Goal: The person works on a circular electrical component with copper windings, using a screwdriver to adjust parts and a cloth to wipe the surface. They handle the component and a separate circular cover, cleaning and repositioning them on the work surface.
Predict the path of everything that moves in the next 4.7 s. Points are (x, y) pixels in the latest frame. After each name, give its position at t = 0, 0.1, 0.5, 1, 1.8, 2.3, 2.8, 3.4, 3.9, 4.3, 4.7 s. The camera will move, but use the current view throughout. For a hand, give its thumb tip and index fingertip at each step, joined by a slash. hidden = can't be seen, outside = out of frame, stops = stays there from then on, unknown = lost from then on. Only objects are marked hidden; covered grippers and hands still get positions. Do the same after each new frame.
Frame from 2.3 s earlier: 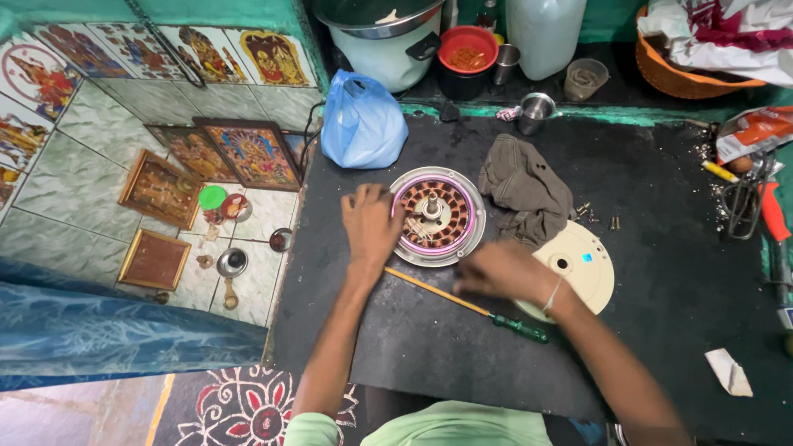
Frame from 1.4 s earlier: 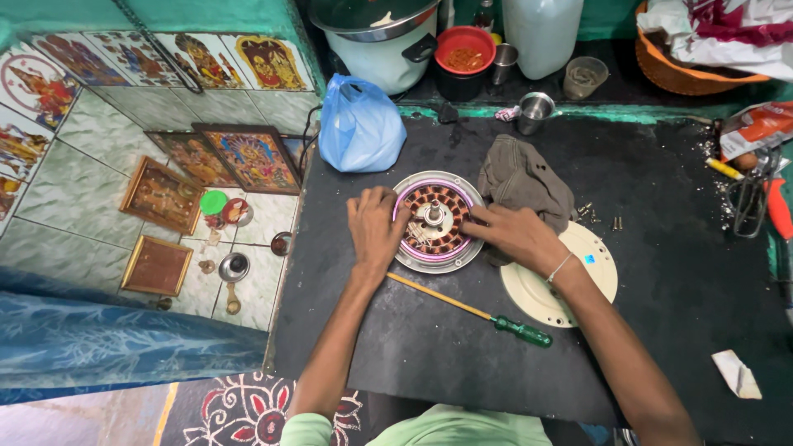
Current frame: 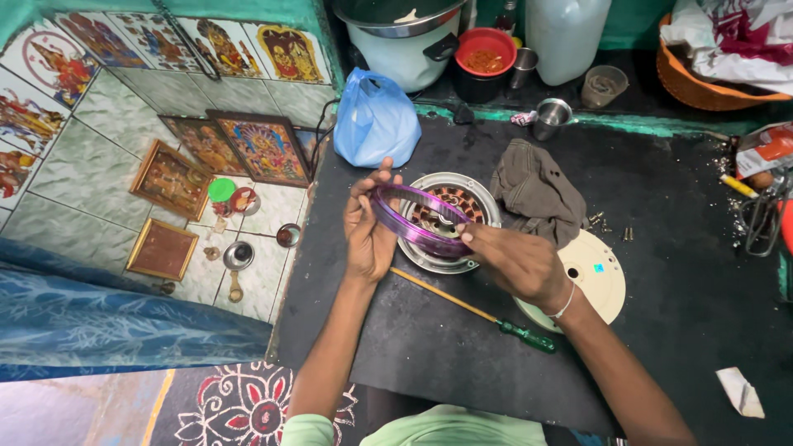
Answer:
purple metal ring: (421, 221) (422, 220) (427, 222) (438, 215) (444, 220) (443, 220) (443, 220) (444, 225) (443, 220) stops
left hand: (365, 199)/(375, 182) (366, 201)/(373, 184) (371, 203)/(376, 186) (401, 205)/(413, 178) (407, 211)/(426, 184) (404, 208)/(421, 182) (406, 212)/(427, 189) (416, 209)/(429, 188) (405, 188)/(408, 170) (411, 193)/(418, 184) (408, 191)/(415, 183)
right hand: (476, 252)/(468, 233) (481, 251)/(471, 233) (471, 254)/(467, 236) (478, 256)/(460, 242) (486, 251)/(469, 242) (486, 248)/(477, 241) (487, 251)/(478, 244) (480, 254)/(478, 241) (461, 254)/(472, 179) (448, 264)/(465, 185) (452, 257)/(465, 183)

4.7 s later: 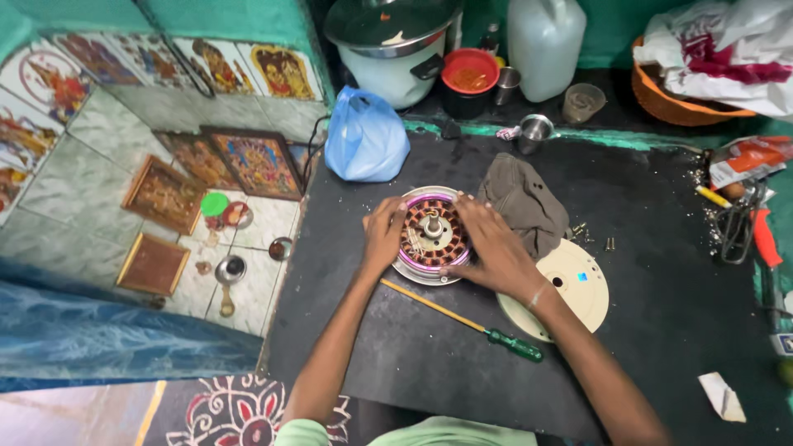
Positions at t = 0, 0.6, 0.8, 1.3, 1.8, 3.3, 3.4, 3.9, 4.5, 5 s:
yellow screwdriver with green handle: (463, 320) (463, 337) (526, 325) (532, 283) (542, 282) (541, 267) (549, 278) (542, 236) (537, 239) (526, 217)
left hand: (402, 206)/(409, 198) (411, 203)/(414, 195) (410, 203)/(414, 196) (415, 202)/(418, 196) (444, 210)/(428, 181) (400, 211)/(390, 195) (399, 210)/(390, 191) (395, 210)/(394, 198) (379, 202)/(387, 189) (372, 191)/(383, 191)
right hand: (444, 272)/(458, 199) (486, 355)/(481, 338) (550, 349)/(547, 328) (557, 314)/(552, 286) (566, 313)/(558, 283) (557, 293)/(551, 263) (562, 299)/(548, 268) (550, 257)/(546, 235) (537, 247)/(533, 232) (529, 226)/(530, 217)

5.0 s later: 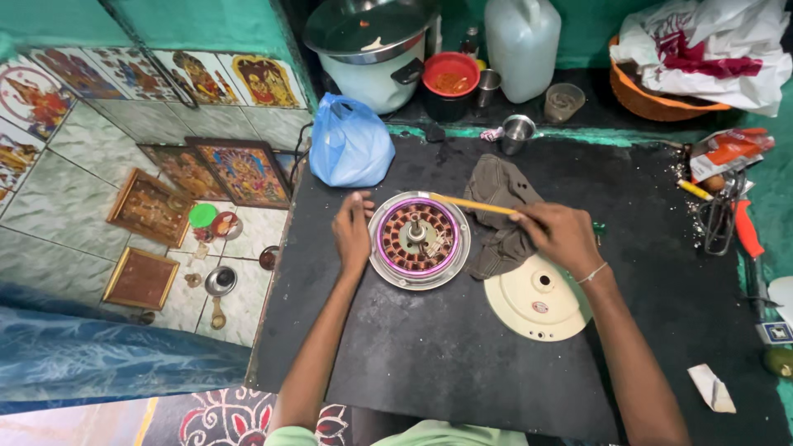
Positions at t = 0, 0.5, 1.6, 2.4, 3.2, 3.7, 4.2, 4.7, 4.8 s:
yellow screwdriver with green handle: (512, 212) (497, 213) (486, 225) (485, 227) (484, 226) (487, 221) (482, 216) (482, 224) (482, 223)
left hand: (357, 195)/(369, 194) (376, 207)/(376, 200) (375, 226)/(378, 215) (375, 232)/(380, 211) (376, 226)/(380, 209) (368, 205)/(373, 201) (380, 213)/(387, 202) (385, 214)/(394, 205) (384, 214)/(394, 204)
right hand: (516, 220)/(517, 212) (501, 224)/(499, 216) (489, 235)/(487, 222) stops

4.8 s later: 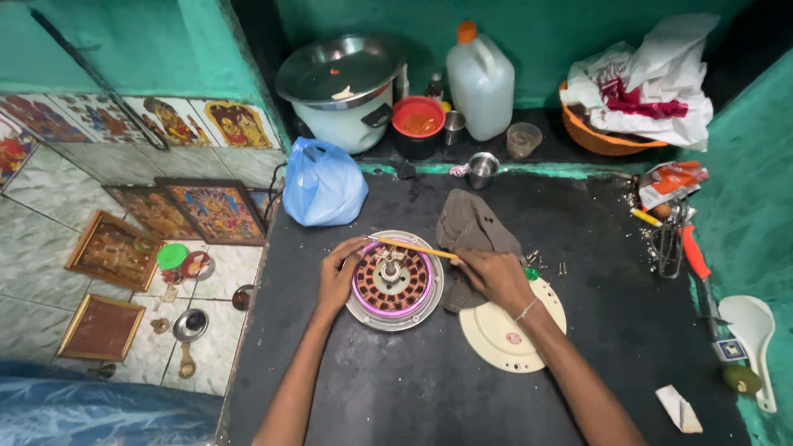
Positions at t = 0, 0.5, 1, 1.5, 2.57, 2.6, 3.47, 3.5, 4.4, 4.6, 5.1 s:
left hand: (358, 252)/(367, 242) (356, 255)/(368, 244) (354, 253)/(370, 242) (356, 251)/(366, 242) (362, 248)/(357, 242) (363, 247)/(354, 243) (366, 248)/(365, 241) (366, 248)/(365, 242) (354, 260)/(349, 257) (352, 268)/(345, 284) (330, 260)/(326, 272)

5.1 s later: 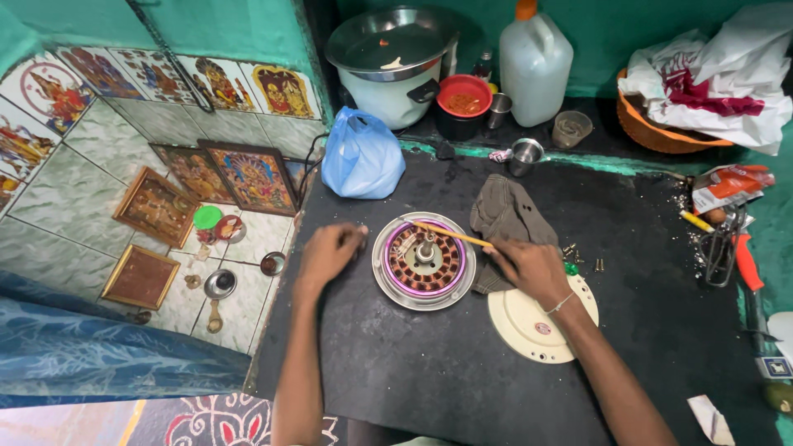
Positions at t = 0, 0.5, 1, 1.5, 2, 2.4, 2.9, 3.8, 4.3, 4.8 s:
yellow screwdriver with green handle: (489, 244) (493, 238) (532, 258) (536, 263) (507, 230) (528, 237) (633, 254) (630, 287) stops
left hand: (363, 232)/(358, 244) (401, 250)/(403, 237) (405, 248)/(409, 236) (405, 247)/(412, 236) (403, 247)/(411, 235) (403, 250)/(413, 237) (406, 254)/(406, 244) (403, 248)/(398, 241) (400, 248)/(410, 228) (405, 246)/(410, 231)
right hand: (489, 254)/(492, 244) (491, 245)/(495, 238) (534, 266)/(537, 255) (527, 272)/(535, 268) (510, 238)/(516, 242) (527, 242)/(532, 237) (635, 254)/(638, 255) (494, 262)/(492, 248) (448, 256)/(444, 235) (441, 266)/(440, 235)

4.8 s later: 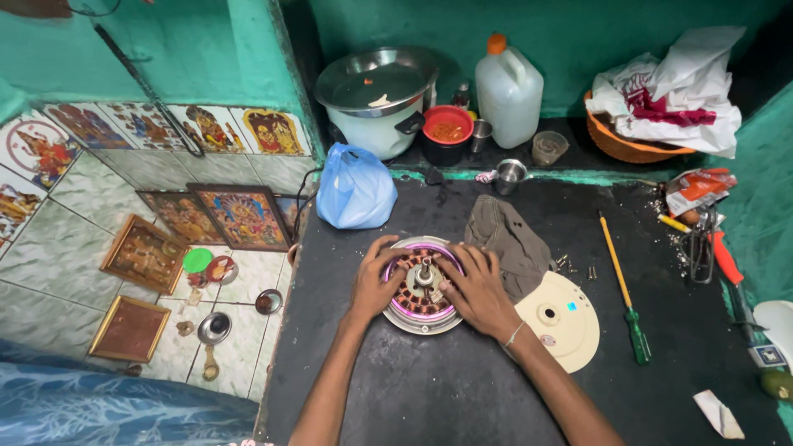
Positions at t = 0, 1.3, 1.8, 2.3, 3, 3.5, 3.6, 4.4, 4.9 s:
grey-brown cloth: (508, 243) (508, 243) (508, 243) (508, 243) (503, 248) (433, 240) (427, 238) (438, 228) (421, 241)
left hand: (404, 268)/(408, 252) (403, 272)/(415, 249) (403, 275)/(414, 252) (400, 273)/(409, 250) (397, 272)/(408, 251) (389, 269)/(398, 246) (387, 269)/(396, 247) (388, 255)/(380, 229) (405, 267)/(395, 235)
right hand: (443, 284)/(439, 254) (483, 259)/(478, 249) (486, 257)/(478, 249) (476, 266)/(472, 259) (509, 249)/(523, 237) (425, 268)/(423, 248) (427, 264)/(421, 250) (446, 235)/(451, 226) (434, 249)/(416, 258)

